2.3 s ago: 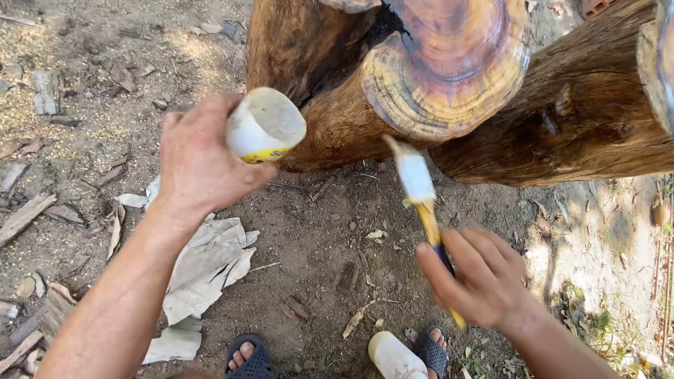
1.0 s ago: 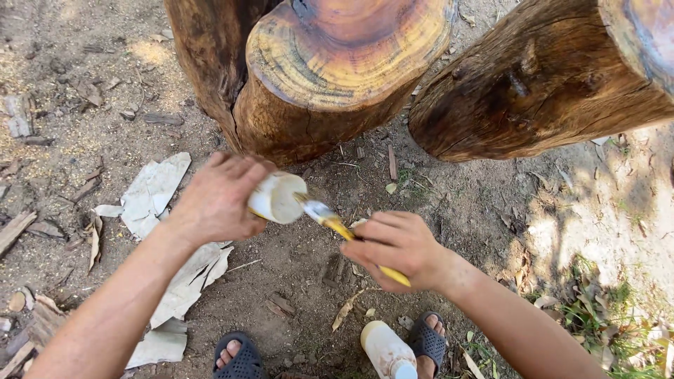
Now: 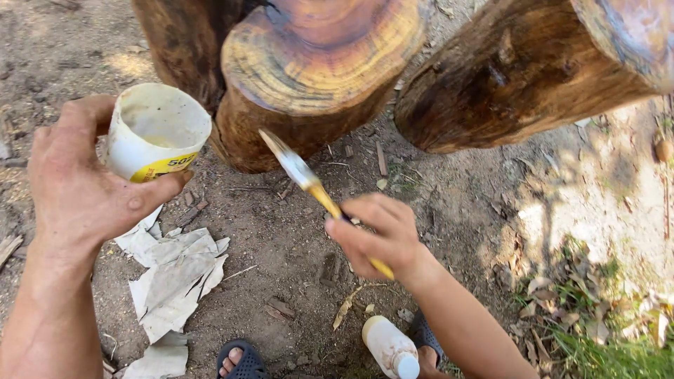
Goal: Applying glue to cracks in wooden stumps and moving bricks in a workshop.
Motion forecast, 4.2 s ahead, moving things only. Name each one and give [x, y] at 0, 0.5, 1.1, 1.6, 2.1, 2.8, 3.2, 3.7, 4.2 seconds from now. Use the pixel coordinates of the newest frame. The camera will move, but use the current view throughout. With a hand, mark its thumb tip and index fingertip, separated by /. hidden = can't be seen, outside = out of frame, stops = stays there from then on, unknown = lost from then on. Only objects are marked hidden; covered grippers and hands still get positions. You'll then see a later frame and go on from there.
white plastic glue cup with yellow label: [156, 133] [166, 133] [145, 136] [141, 139] [154, 132] [181, 147] [163, 214] [78, 95] outside
yellow-handled paintbrush: [321, 197] [382, 184] [360, 201] [289, 214] [307, 205] [302, 212] [122, 198] [119, 33] outside
left hand: [178, 170]/[120, 106] [186, 169]/[131, 114] [163, 169]/[105, 123] [158, 171]/[101, 122] [167, 168]/[115, 114] [187, 182]/[150, 121] [151, 265]/[129, 173] [77, 140]/[37, 64] outside
right hand: [339, 225]/[329, 225] [401, 203]/[403, 199] [374, 230]/[375, 223] [303, 240]/[286, 238] [313, 230]/[303, 224] [313, 243]/[300, 229] [127, 241]/[101, 214] [124, 91]/[89, 36] outside

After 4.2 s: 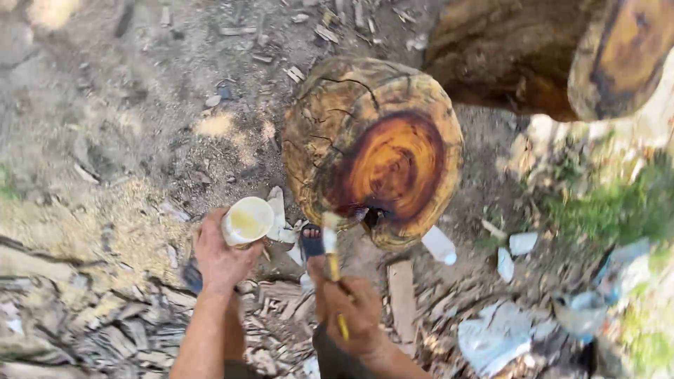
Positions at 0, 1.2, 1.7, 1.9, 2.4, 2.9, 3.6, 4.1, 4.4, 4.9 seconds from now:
white plastic glue cup with yellow label: [247, 221] [266, 217] [280, 217] [288, 235] [297, 226] [283, 237] [278, 238] [277, 226] [280, 223] [279, 207]
yellow-handled paintbrush: [334, 268] [354, 308] [318, 276] [300, 281] [345, 261] [339, 266] [316, 233] [327, 244] [304, 278] [326, 272]
left hand: [258, 240]/[228, 210] [254, 230]/[271, 198] [261, 227]/[286, 200] [270, 238]/[299, 217] [282, 237]/[298, 204] [265, 243]/[287, 214] [260, 245]/[284, 221] [260, 237]/[283, 210] [262, 231]/[287, 207] [269, 224]/[281, 190]
right hand: [337, 299]/[329, 284] [338, 317]/[337, 317] [310, 285]/[310, 284] [298, 292]/[298, 288] [340, 268]/[341, 268] [335, 273]/[332, 274] [310, 241]/[308, 241] [314, 252]/[317, 248] [303, 287]/[300, 285] [311, 282]/[316, 278]

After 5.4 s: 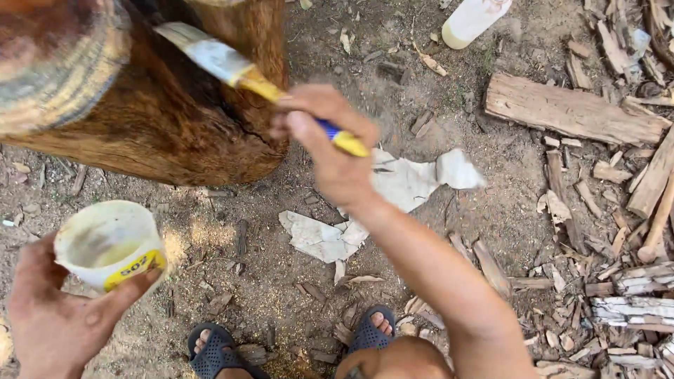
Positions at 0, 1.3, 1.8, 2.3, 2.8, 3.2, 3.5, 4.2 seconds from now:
white plastic glue cup with yellow label: [111, 247] [134, 264] [134, 264] [218, 229] [324, 187] [273, 172] [239, 216] [197, 252]
yellow-handled paintbrush: [269, 92] [286, 168] [314, 183] [309, 125] [346, 180] [343, 49] [345, 82] [345, 116]
left hand: [151, 271]/[75, 235] [167, 287]/[98, 246] [164, 287]/[100, 247] [238, 249]/[191, 209] [333, 208]/[314, 167] [299, 188]/[245, 163] [269, 235]/[210, 210] [225, 273]/[166, 245]
right hand: [294, 120]/[281, 105] [292, 179]/[287, 172] [311, 196]/[313, 190] [326, 149]/[321, 140] [335, 180]/[346, 185] [343, 38]/[342, 57] [380, 102]/[369, 99] [377, 142]/[368, 133]

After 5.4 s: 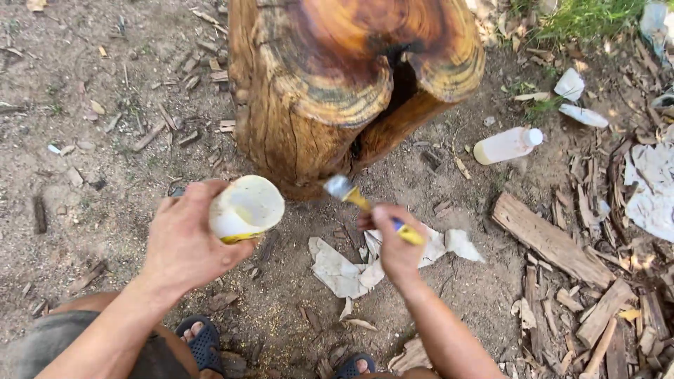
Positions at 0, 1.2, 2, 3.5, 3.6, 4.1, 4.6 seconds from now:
white plastic glue cup with yellow label: [245, 211] [177, 127] [189, 142] [170, 128] [180, 134] [198, 166] [143, 165]
yellow-handled paintbrush: [363, 205] [309, 205] [347, 208] [345, 219] [333, 217] [345, 218] [263, 156]
left hand: [247, 245]/[220, 184] [196, 165]/[145, 98] [209, 181]/[161, 114] [194, 155]/[149, 100] [200, 165]/[157, 106] [203, 203]/[167, 131] [150, 201]/[117, 140]
right hand: [379, 211]/[371, 208] [314, 240]/[304, 225] [345, 241]/[339, 226] [335, 250]/[332, 238] [333, 244]/[327, 233] [342, 246]/[334, 237] [266, 190]/[251, 166]

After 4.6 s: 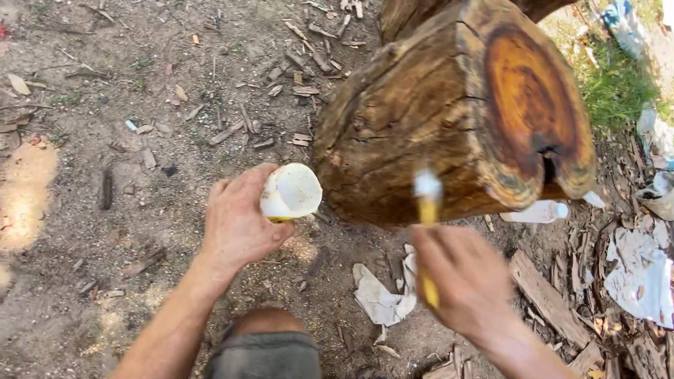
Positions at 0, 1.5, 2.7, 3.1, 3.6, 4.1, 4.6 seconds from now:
white plastic glue cup with yellow label: [291, 194] [349, 144] [366, 108] [365, 63] outside outside outside
yellow-handled paintbrush: [428, 221] [488, 168] [449, 75] [454, 40] [432, 3] outside [417, 43]
left hand: [287, 228]/[274, 168] [343, 174]/[336, 111] [353, 151]/[355, 51] [345, 89]/[366, 31] outside outside outside
right hand: [421, 250]/[418, 228] [462, 154]/[473, 164] [427, 99]/[434, 59] [453, 64]/[461, 38] [410, 6]/outside outside [393, 22]/[409, 26]

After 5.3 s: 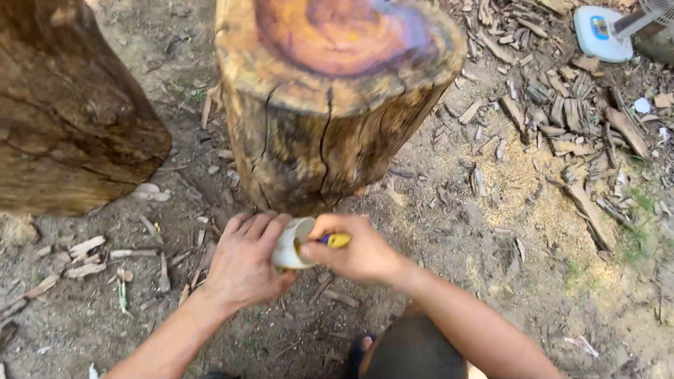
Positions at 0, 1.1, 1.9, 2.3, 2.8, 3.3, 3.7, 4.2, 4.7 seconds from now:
white plastic glue cup with yellow label: [294, 244] [147, 238] [197, 235] [184, 206] [186, 194] [190, 184] [190, 186] [206, 193] [230, 221]
yellow-handled paintbrush: [319, 243] [350, 249] [355, 227] [332, 236] [346, 205] [301, 200] [263, 198] [357, 191] [381, 240]
left hand: [291, 276]/[286, 219] [181, 255]/[153, 222] [224, 254]/[196, 209] [213, 235]/[156, 191] [205, 226]/[152, 177] [205, 221]/[158, 165] [206, 221]/[160, 167] [221, 226]/[184, 171] [239, 251]/[209, 198]
right hand: [306, 251]/[309, 244] [355, 262]/[354, 261] [364, 238]/[361, 242] [333, 261]/[334, 256] [354, 237]/[346, 240] [303, 232]/[294, 228] [277, 227]/[263, 228] [373, 222]/[360, 221] [390, 268]/[382, 260]

